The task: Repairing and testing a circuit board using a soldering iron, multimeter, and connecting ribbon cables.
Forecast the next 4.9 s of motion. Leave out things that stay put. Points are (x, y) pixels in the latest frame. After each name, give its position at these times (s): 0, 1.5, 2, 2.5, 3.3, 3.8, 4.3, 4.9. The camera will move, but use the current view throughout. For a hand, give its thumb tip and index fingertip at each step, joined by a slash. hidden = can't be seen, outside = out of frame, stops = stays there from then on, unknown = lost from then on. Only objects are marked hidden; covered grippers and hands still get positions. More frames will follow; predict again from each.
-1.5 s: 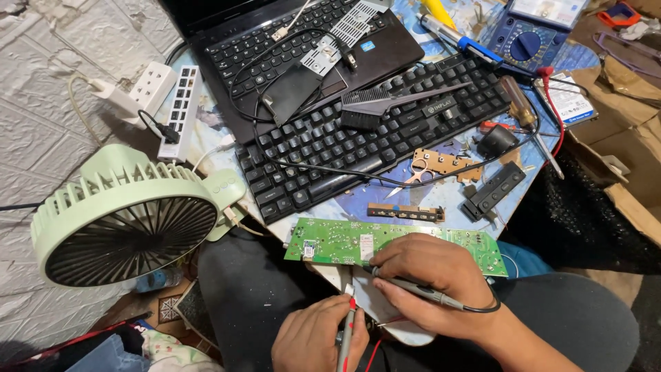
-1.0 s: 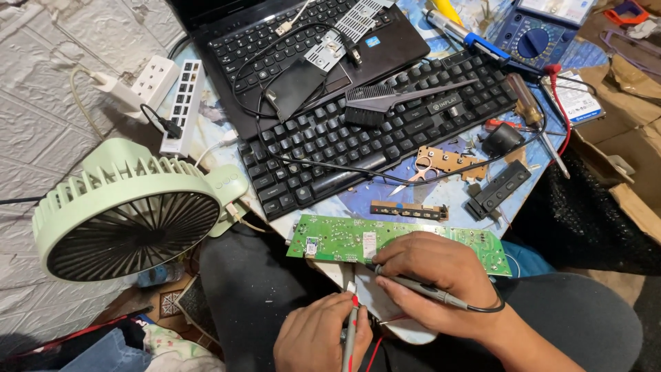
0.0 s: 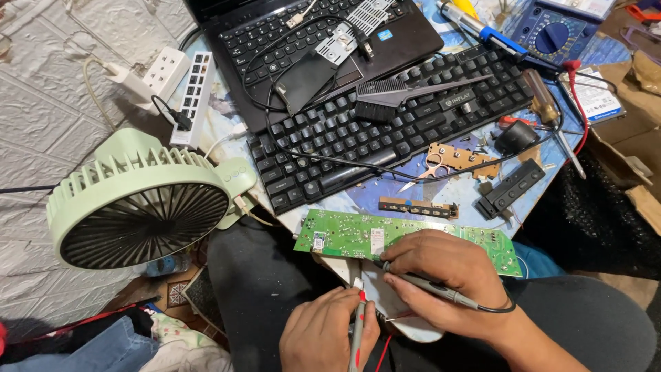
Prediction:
green circuit board: (406, 237) (406, 237) (406, 237) (406, 237) (409, 241) (421, 248) (406, 244) (404, 241)
grey multimeter probe with black lead: (430, 286) (461, 300) (493, 340) (566, 320) (610, 226) hidden hidden hidden
grey multimeter probe with red lead: (357, 329) (357, 331) (478, 342) (581, 352) hidden hidden hidden hidden
right hand: (388, 280)/(389, 278) (412, 287)/(414, 278) (491, 361)/(469, 323) (580, 326)/(564, 295) (636, 213)/(604, 221) (641, 213)/(607, 210) (627, 221)/(620, 210) (577, 242)/(566, 224)

